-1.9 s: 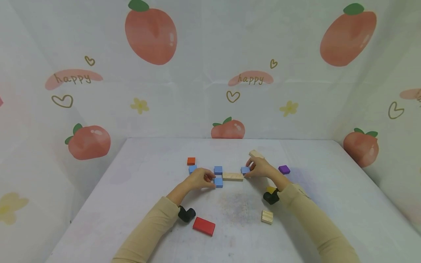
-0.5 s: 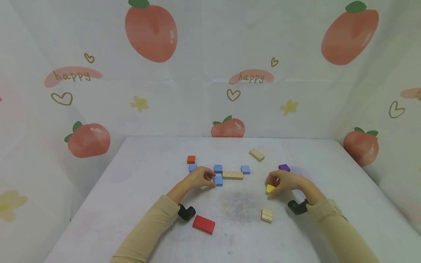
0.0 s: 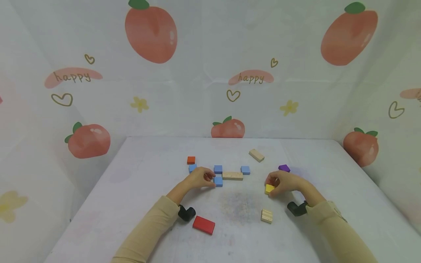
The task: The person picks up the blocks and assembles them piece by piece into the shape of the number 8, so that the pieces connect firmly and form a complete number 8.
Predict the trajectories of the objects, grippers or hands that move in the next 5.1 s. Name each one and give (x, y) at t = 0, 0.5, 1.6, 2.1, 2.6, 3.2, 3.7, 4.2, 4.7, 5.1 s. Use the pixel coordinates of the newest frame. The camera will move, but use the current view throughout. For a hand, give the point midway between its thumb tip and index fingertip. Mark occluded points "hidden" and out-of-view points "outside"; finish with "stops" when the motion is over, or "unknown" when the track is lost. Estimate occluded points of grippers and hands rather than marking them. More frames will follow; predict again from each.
yellow square block: (269, 188) (265, 186) (251, 183) stops
right hand: (267, 192) (263, 189) (249, 185) stops

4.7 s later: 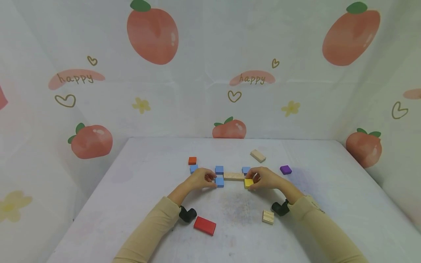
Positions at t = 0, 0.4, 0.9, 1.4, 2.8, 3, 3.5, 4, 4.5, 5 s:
small striped wooden block: (268, 217) (268, 217) (268, 217) (268, 217) (268, 217) (268, 217) (267, 216) (258, 207) (252, 196) (251, 194)
right hand: (247, 185) (247, 185) (248, 185) (254, 185) (268, 215) (268, 217) (267, 217) (259, 208) (254, 198) (254, 196)

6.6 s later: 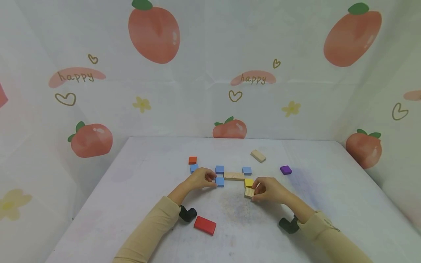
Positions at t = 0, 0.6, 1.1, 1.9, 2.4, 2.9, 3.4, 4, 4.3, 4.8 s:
blue square block: (194, 168) (194, 168) (194, 168) (194, 168) (194, 168) (194, 169) (194, 169) (197, 171) (201, 173) (213, 184)
left hand: (215, 183) (215, 183) (215, 183) (198, 171) (189, 169) (189, 170) (189, 171) (192, 173) (196, 176) (206, 187)

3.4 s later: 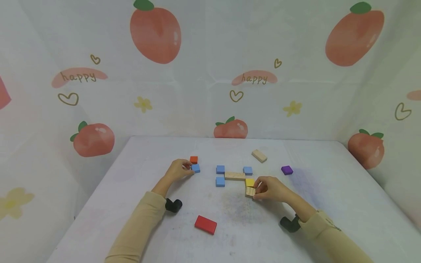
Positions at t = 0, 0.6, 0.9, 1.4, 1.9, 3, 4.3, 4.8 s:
blue square block: (195, 169) (198, 170) (202, 173) (213, 183) (219, 189) stops
left hand: (190, 171) (193, 172) (197, 176) (207, 187) (213, 193) stops

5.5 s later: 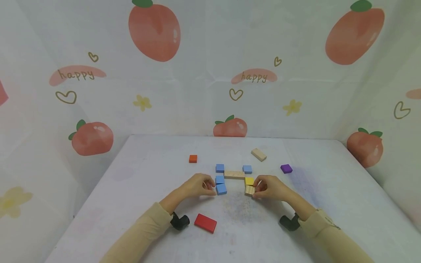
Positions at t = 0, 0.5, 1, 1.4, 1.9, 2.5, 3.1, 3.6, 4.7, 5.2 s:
red rectangular block: (205, 223) (205, 223) (206, 223) (207, 221) (211, 213) (219, 202) (229, 196) (235, 196) stops
left hand: (213, 193) (203, 213) (200, 223) (200, 222) (204, 214) (213, 204) (223, 198) (229, 198) stops

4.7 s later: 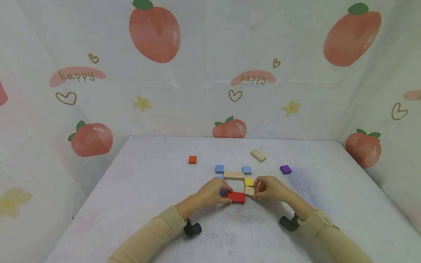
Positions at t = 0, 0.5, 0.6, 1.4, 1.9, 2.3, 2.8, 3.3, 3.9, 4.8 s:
left hand: (231, 199) (230, 199) (230, 199) (230, 200) (230, 200) (230, 200) (230, 200) (228, 195) (214, 183) (214, 183)

